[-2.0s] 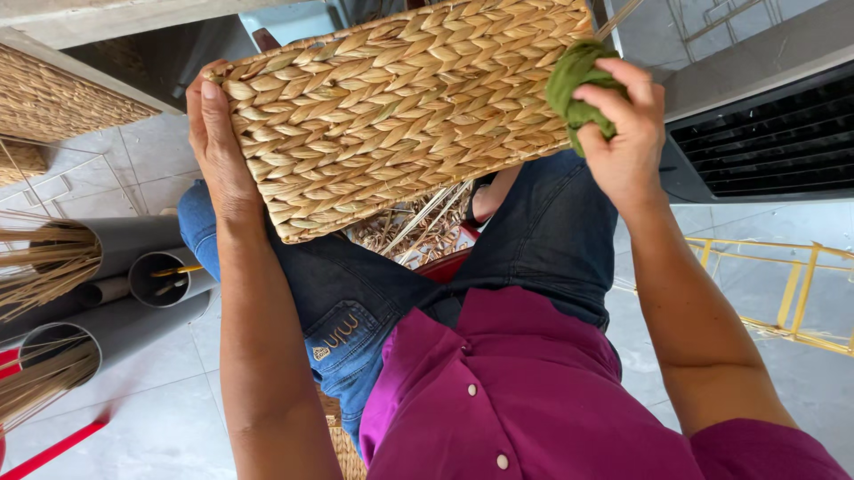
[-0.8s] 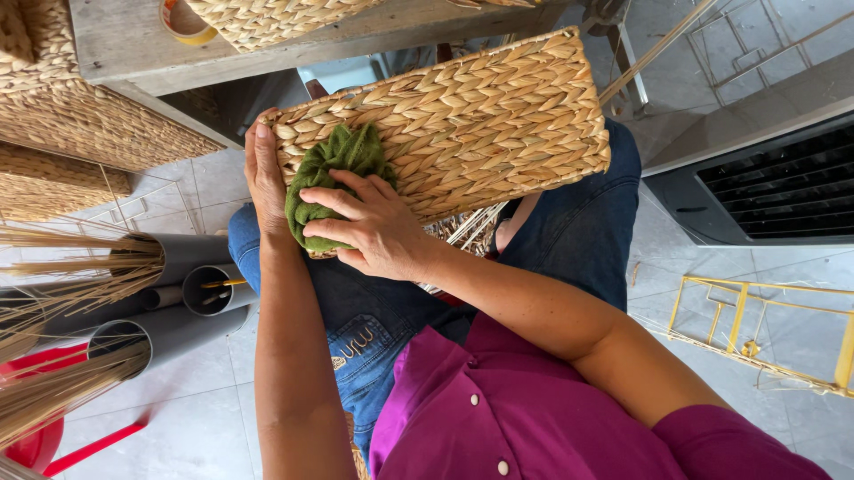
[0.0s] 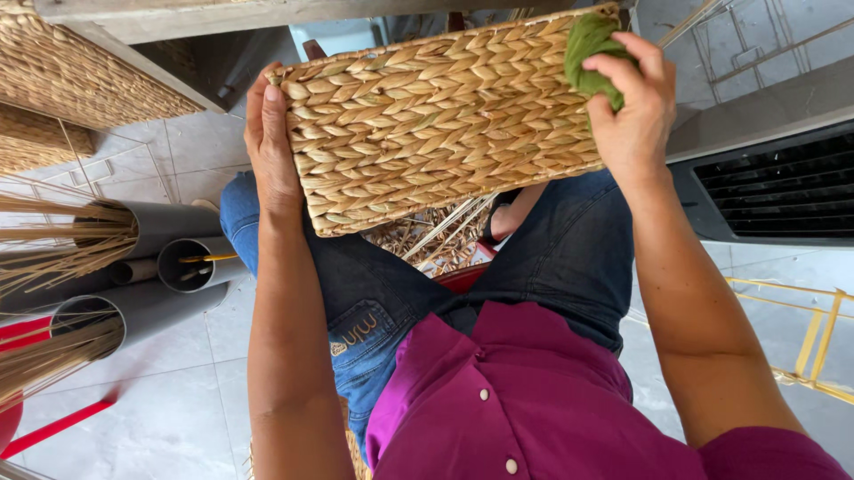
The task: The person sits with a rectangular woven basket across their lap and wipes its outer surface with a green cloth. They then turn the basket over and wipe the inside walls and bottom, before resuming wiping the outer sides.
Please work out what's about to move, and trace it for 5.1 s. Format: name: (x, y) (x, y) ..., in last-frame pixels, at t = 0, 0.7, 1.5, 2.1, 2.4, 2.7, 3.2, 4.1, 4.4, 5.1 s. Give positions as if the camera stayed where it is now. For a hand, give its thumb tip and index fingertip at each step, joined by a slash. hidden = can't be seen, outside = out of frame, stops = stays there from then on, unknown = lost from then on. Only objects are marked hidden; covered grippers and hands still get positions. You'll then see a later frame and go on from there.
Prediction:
rectangular woven basket: (447, 120) (446, 116) (441, 115) (425, 116) (423, 110) (422, 108) (426, 107) (440, 107) (440, 111) (444, 117)
green cloth: (594, 59) (347, 102) (315, 172) (570, 102) (565, 97) (565, 97) (567, 93) (368, 143) (386, 156) (482, 116)
left hand: (268, 91)/(280, 67) (250, 91)/(271, 72) (241, 88)/(265, 68) (242, 83)/(247, 65) (439, 346)/(435, 301) outside/(546, 435) outside/(473, 471) (283, 138)/(245, 88) (287, 142)/(249, 94) (291, 142)/(256, 96)
right hand: (596, 95)/(581, 73) (366, 149)/(336, 152) (340, 251)/(314, 245) (587, 149)/(580, 125) (580, 150)/(577, 123) (580, 149)/(576, 122) (582, 147)/(578, 120) (357, 228)/(337, 203) (379, 228)/(356, 209) (444, 166)/(443, 157)

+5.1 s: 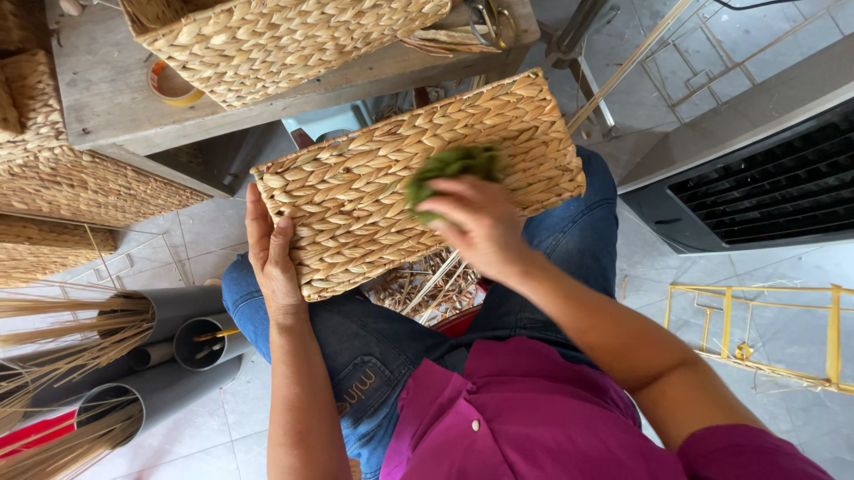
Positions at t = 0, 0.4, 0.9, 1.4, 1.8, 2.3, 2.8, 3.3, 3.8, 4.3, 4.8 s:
rectangular woven basket: (420, 180) (411, 187) (405, 192) (397, 195) (399, 200) (406, 192) (403, 172) (407, 168) (410, 164) (419, 168) (417, 163)
green cloth: (451, 176) (355, 225) (526, 145) (323, 208) (522, 139) (583, 191) (577, 165) (555, 91) (320, 168) (545, 124) (304, 164)
left hand: (287, 220)/(255, 185) (278, 228)/(247, 191) (274, 227)/(250, 193) (260, 234)/(241, 200) (268, 232)/(251, 198) (281, 260)/(272, 229) (288, 269)/(255, 232) (263, 163)/(231, 135) (258, 171)/(245, 142) (274, 173)/(260, 143) (265, 173)/(253, 143)
right hand: (425, 223)/(422, 215) (359, 288)/(336, 269) (490, 183)/(493, 163) (319, 258)/(304, 244) (510, 158)/(510, 133) (573, 177)/(574, 158) (573, 151)/(574, 129) (559, 58)/(559, 47) (313, 224)/(294, 194) (556, 133)/(547, 110) (313, 209)/(290, 188)

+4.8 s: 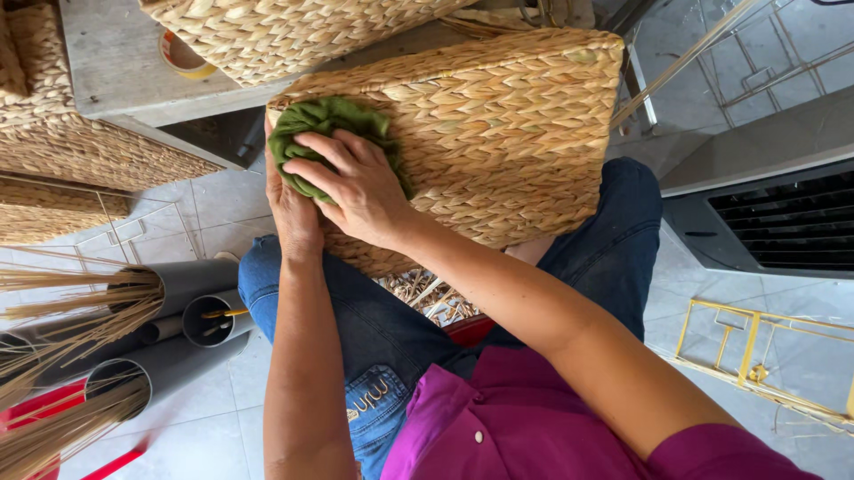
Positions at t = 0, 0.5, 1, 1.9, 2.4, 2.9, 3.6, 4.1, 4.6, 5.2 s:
green cloth: (327, 140) (596, 112) (353, 200) (363, 232) (518, 186) (439, 163) (334, 115) (594, 90) (318, 152) (446, 137)
left hand: (285, 148)/(273, 113) (296, 145)/(286, 111) (285, 141)/(276, 106) (280, 145)/(272, 111) (287, 146)/(277, 112) (283, 143)/(273, 111) (283, 143)/(279, 110) (293, 144)/(286, 110) (245, 155)/(280, 117) (292, 141)/(288, 107)
right hand: (333, 189)/(310, 166) (601, 133)/(593, 106) (378, 235)/(354, 225) (391, 275)/(362, 269) (516, 219)/(509, 203) (451, 190)/(445, 186) (352, 171)/(323, 158) (590, 110)/(587, 90) (364, 177)/(342, 177) (438, 183)/(422, 182)

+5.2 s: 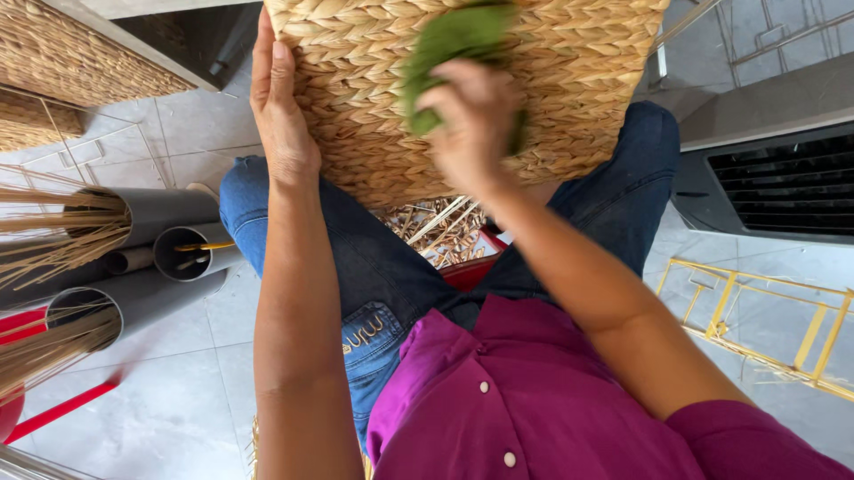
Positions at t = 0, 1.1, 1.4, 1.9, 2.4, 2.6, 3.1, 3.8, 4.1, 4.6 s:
rectangular woven basket: (454, 87) (454, 80) (447, 101) (447, 72) (445, 88) (449, 90) (448, 83) (458, 77) (456, 65) (456, 59)
green cloth: (456, 60) (364, 168) (526, 130) (340, 101) (618, 62) (508, 33) (467, 9) (592, 1) outside outside
left hand: (278, 48)/(272, 6) (275, 49)/(269, 6) (278, 57)/(274, 19) (266, 50)/(259, 12) (286, 61)/(274, 18) (283, 59)/(270, 17) (280, 60)/(267, 17) (297, 48)/(255, 14) (270, 26)/outside unknown
right hand: (442, 115)/(426, 112) (390, 219)/(369, 208) (543, 166)/(535, 156) (340, 155)/(328, 136) (609, 76)/(619, 52) (476, 58)/(482, 45) (493, 38)/(484, 23) (566, 48)/(577, 19) (551, 46)/(563, 14) (541, 38)/(551, 10)

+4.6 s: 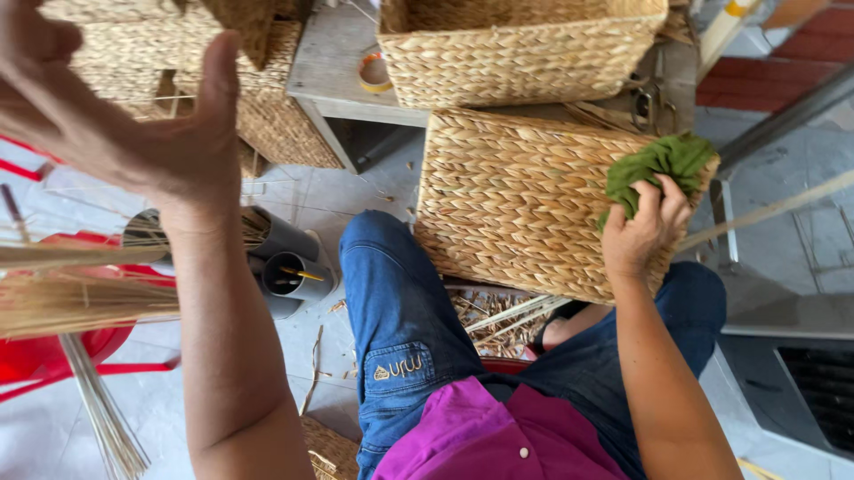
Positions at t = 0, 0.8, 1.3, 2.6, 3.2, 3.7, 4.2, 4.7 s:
rectangular woven basket: (550, 203) (549, 203) (550, 207) (560, 211) (561, 213) (548, 214) (551, 214) (535, 220)
green cloth: (654, 171) (657, 172) (666, 179) (678, 184) (598, 169) (586, 168) (550, 192) (631, 244)
left hand: (231, 61)/(43, 2) (233, 94)/(151, 53) (438, 193)/(422, 163) (370, 185)/(373, 188) (440, 196)/(428, 167) (432, 199)/(425, 171) (432, 194)/(429, 167) (422, 188)/(428, 170)
right hand: (622, 205)/(633, 188) (624, 208)/(637, 187) (630, 214)/(644, 195) (644, 220)/(655, 200) (566, 199)/(568, 181) (605, 205)/(594, 191) (518, 222)/(510, 209) (624, 264)/(621, 253)

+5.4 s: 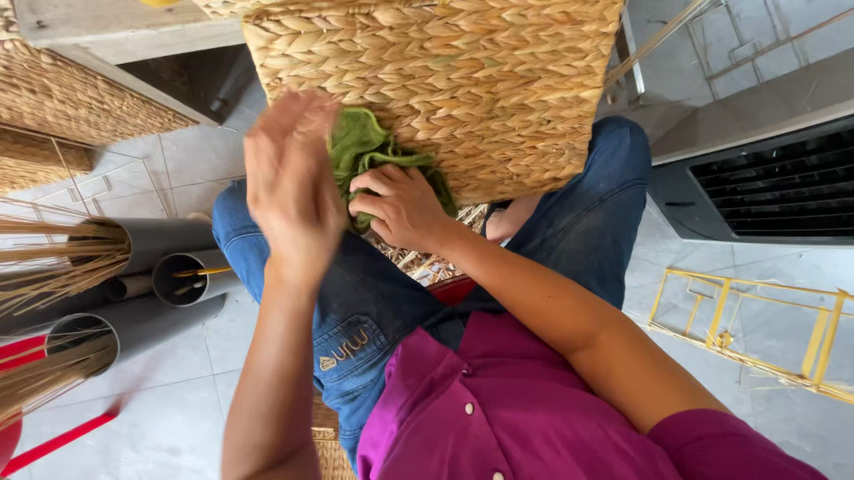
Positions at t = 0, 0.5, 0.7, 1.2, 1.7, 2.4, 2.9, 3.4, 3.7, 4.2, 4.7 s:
rectangular woven basket: (434, 96) (427, 97) (428, 92) (430, 104) (435, 118) (429, 125) (434, 145) (423, 143) (424, 111) (430, 96) (441, 104)
green cloth: (363, 153) (356, 157) (357, 156) (447, 130) (431, 152) (579, 114) (338, 124) (531, 132) (353, 153) (564, 112) (597, 121)
left hand: (320, 152)/(324, 112) (380, 331)/(416, 332) (350, 360)/(362, 369) (167, 185)/(99, 138) (285, 130)/(269, 96) (291, 133)/(272, 97) (276, 128)/(265, 95) (275, 119)/(266, 86) (272, 115)/(260, 82) (251, 119)/(246, 96) (265, 67)/(305, 64)
right hand: (376, 220)/(357, 209) (373, 213)/(358, 208) (372, 212)/(357, 207) (475, 171)/(462, 162) (409, 199)/(398, 185) (563, 143)/(568, 123) (372, 127)/(350, 116) (527, 109)/(539, 83) (364, 211)/(342, 189) (587, 115)/(593, 92) (607, 45)/(573, 40)

